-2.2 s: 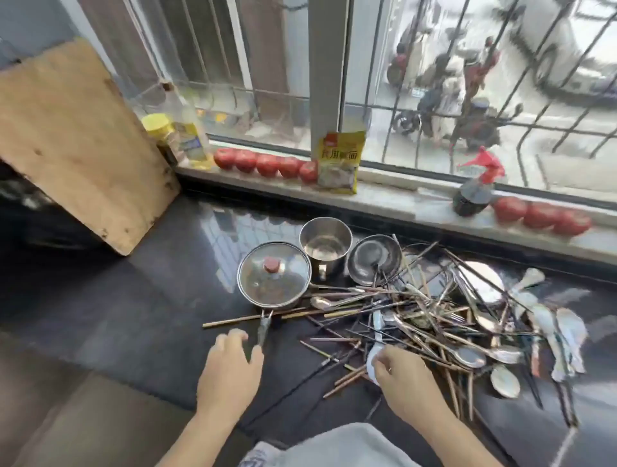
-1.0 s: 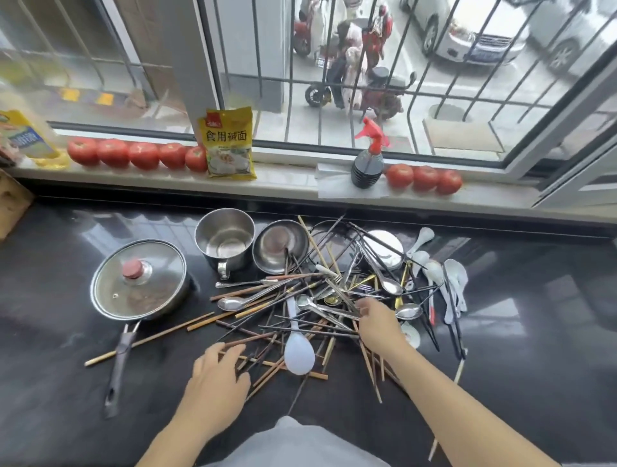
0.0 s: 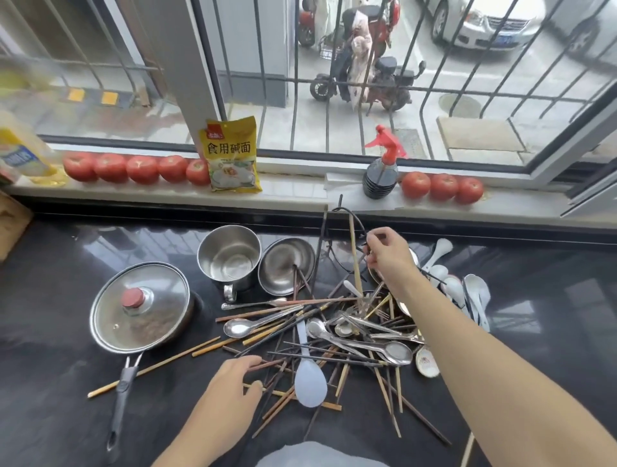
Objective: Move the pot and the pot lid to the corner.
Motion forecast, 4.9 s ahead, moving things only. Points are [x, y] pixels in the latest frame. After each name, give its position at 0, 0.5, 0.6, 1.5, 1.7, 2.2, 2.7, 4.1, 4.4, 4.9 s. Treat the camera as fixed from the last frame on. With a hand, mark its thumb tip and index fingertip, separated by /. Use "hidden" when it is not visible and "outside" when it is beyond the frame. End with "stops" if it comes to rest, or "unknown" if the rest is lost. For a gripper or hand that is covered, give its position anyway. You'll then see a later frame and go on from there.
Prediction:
black wire burner ring: [347, 241] [382, 192] [400, 179] [272, 360] [261, 355] [264, 351] [259, 349] [272, 346] [275, 346] [269, 339]
black wire burner ring: hidden hidden hidden hidden hidden [406, 351] [406, 319] [496, 271] [521, 255] [480, 215]
left hand: [259, 375]/[263, 350] [268, 384]/[277, 365] [274, 381]/[283, 363] [239, 385]/[245, 395] [226, 378]/[234, 390] [231, 373]/[239, 384] [225, 370]/[232, 382] [240, 368]/[246, 380] [243, 368]/[248, 379] [233, 361]/[241, 376]
right hand: [371, 237]/[366, 238] [410, 240]/[401, 225] [427, 236]/[421, 217] [347, 400]/[333, 395] [430, 395]/[424, 389] [390, 365]/[387, 371] [398, 343]/[399, 344] [527, 290]/[525, 288] [568, 272]/[569, 273] [532, 234]/[528, 231]

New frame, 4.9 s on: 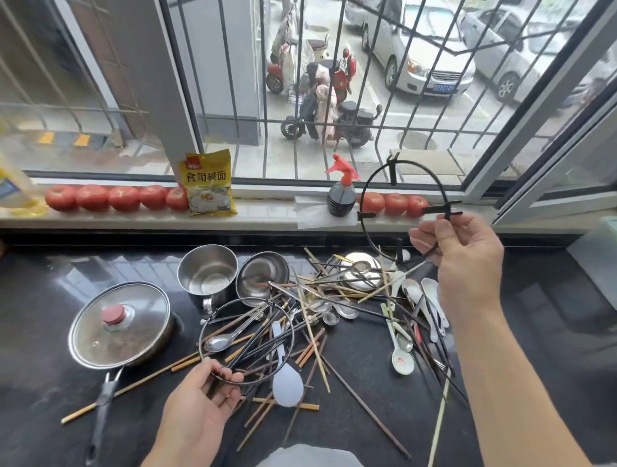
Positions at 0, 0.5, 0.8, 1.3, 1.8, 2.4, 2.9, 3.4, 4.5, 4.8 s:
black wire burner ring: [247, 341] [247, 345] [259, 341] [264, 349] [268, 347] [275, 348] [281, 352] [286, 355] [271, 347] [268, 352]
black wire burner ring: [405, 212] [306, 312] [266, 342] [272, 353] [276, 353] [285, 351] [285, 354] [290, 360] [272, 345] [269, 351]
left hand: [214, 359]/[222, 369] [217, 365]/[229, 369] [219, 357]/[241, 360] [231, 355]/[246, 365] [236, 360]/[252, 362] [227, 348]/[253, 360] [258, 370]/[258, 366] [259, 377]/[257, 369] [241, 356]/[244, 356] [239, 360]/[245, 358]
right hand: [441, 222]/[437, 220] [352, 306]/[348, 303] [315, 324]/[312, 321] [319, 329]/[314, 328] [328, 324]/[325, 334] [338, 320]/[329, 326] [337, 319]/[332, 331] [339, 304]/[327, 305] [304, 367]/[299, 371] [303, 378]/[297, 374]

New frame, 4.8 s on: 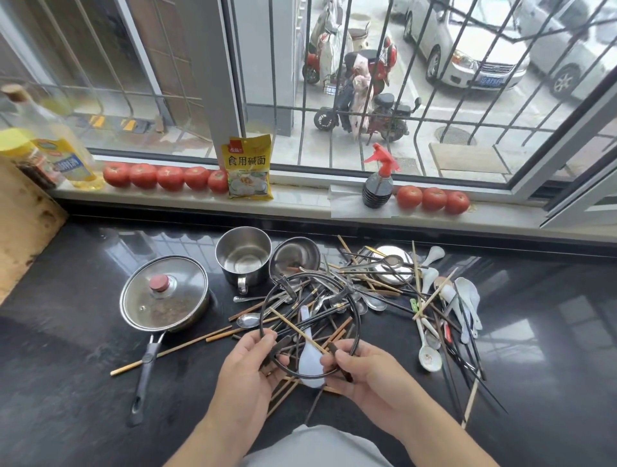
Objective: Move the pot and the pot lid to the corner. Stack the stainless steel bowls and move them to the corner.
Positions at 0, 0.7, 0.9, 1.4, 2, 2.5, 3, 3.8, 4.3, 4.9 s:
black wire burner ring: [309, 325] [126, 291] [69, 260] [85, 244] [81, 235] [84, 241] stops
black wire burner ring: [310, 324] [126, 289] [69, 258] [85, 243] [80, 234] [85, 239] stops
saucepan with glass lid: [165, 295] [165, 295] [165, 295] [165, 295] [165, 295] [165, 295] [109, 237] [51, 212] [57, 213] [57, 213]
steel mug with handle: [243, 254] [243, 254] [243, 254] [243, 254] [243, 254] [243, 254] [243, 254] [243, 254] [212, 254] [171, 291]
left hand: [275, 334]/[280, 333] [67, 314]/[71, 310] [31, 282]/[31, 285] [64, 256]/[75, 254] [70, 247]/[78, 244] [123, 354]/[130, 365] [86, 290]/[77, 313] [25, 266]/[8, 251] [158, 315]/[169, 315] [177, 319]/[187, 335]
right hand: [334, 359]/[328, 354] [163, 289]/[159, 294] [149, 278]/[139, 275] [142, 250]/[136, 246] [146, 258]/[138, 257] [204, 315]/[196, 309] [181, 329]/[171, 323] [207, 317]/[201, 312] [200, 283]/[200, 296] [214, 339]/[209, 323]

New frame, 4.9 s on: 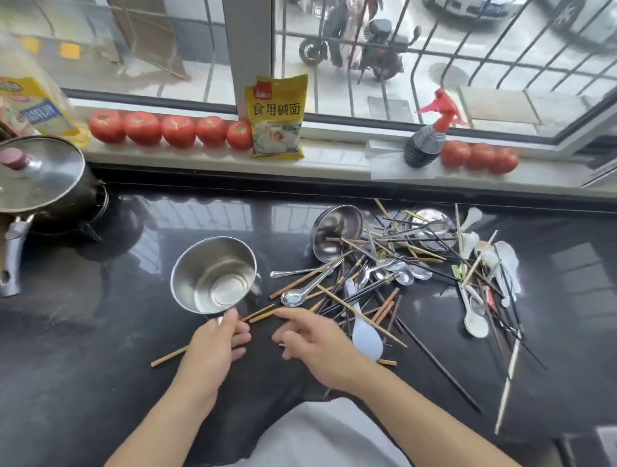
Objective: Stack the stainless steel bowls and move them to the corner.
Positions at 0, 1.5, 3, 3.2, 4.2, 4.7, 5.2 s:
steel mug with handle: [215, 277] [313, 281] [284, 324] [237, 338] [251, 301] [250, 304] [200, 322]
stainless steel bowl: [337, 233] [337, 233] [337, 233] [337, 233] [320, 206] [367, 232] [245, 233]
shallow shiny steel dish: [431, 229] [431, 218] [282, 312] [235, 323] [249, 288] [248, 291] [200, 310]
left hand: [231, 310]/[245, 326] [319, 315]/[332, 331] [258, 367]/[278, 372] [217, 378]/[230, 382] [236, 335]/[250, 340] [228, 359]/[254, 352] [179, 369]/[201, 372]
right hand: [284, 334]/[273, 315] [435, 250]/[433, 212] [289, 385]/[278, 364] [322, 302]/[309, 294] [352, 231]/[349, 233] [390, 265]/[380, 248] [319, 254]/[318, 254]

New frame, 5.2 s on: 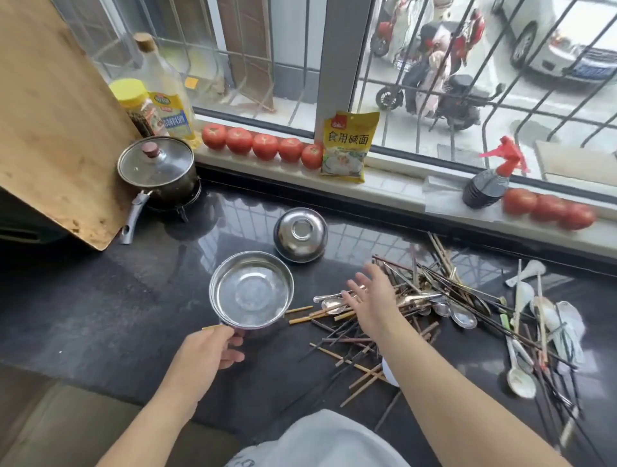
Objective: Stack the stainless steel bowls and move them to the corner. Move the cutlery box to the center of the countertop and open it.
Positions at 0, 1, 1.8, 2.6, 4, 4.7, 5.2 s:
steel mug with handle: [252, 297] [173, 303] [244, 279] [223, 203] stops
stainless steel bowl: [301, 235] [239, 243] [211, 262] [202, 170] [306, 201] stops
shallow shiny steel dish: [252, 289] [161, 287] hidden hidden hidden hidden hidden
pile of chopsticks and spoons: [453, 313] [453, 313] [453, 313] [453, 313] [499, 332] [509, 333] [499, 330]
wide metal soup spoon: hidden hidden hidden hidden [378, 299] [365, 290] [362, 295]
slim metal spoon: hidden hidden hidden [323, 278] [361, 292] [341, 246] [341, 246]
left hand: [228, 328]/[244, 337] [145, 326]/[160, 335] [213, 302]/[230, 317] [215, 212]/[221, 217] [426, 347]/[411, 325] [356, 317]/[345, 291] [369, 341]/[368, 313]
right hand: [363, 264]/[362, 267] [246, 236]/[261, 227] [236, 259]/[243, 236] [316, 299]/[307, 290] [483, 399]/[477, 370] [516, 464]/[525, 434] [500, 438]/[509, 437]

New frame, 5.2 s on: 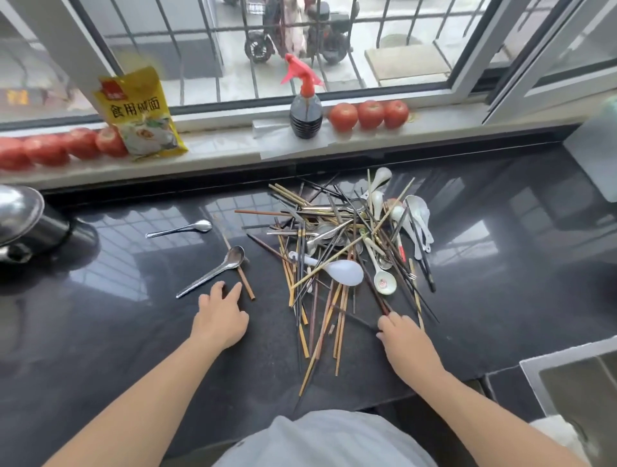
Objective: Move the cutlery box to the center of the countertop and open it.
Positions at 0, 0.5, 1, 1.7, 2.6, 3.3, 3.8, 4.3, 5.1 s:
pile of chopsticks and spoons: [339, 248] [341, 243] [335, 236] [362, 238] [374, 230] [372, 214] stops
wide metal soup spoon: [218, 270] [225, 268] [225, 268] [302, 228] hidden hidden hidden hidden hidden
slim metal spoon: [183, 229] [183, 229] [220, 234] hidden hidden hidden hidden hidden hidden
cutlery box with green lid: [596, 149] [596, 149] [596, 149] [596, 149] [596, 149] [596, 149] outside [611, 194] [158, 252]
left hand: [241, 310]/[238, 283] [188, 292]/[180, 272] [221, 269]/[211, 239] [315, 256]/[304, 244] [345, 226]/[323, 218] [525, 157]/[523, 161] [508, 170]/[509, 173] [553, 202]/[564, 206] [128, 294]/[138, 314]
right hand: [379, 337]/[384, 334] [365, 294]/[370, 288] [330, 359]/[313, 328] [430, 258]/[431, 239] [424, 236]/[421, 225] [586, 194]/[580, 192] outside outside/[614, 221] [277, 306]/[278, 332]

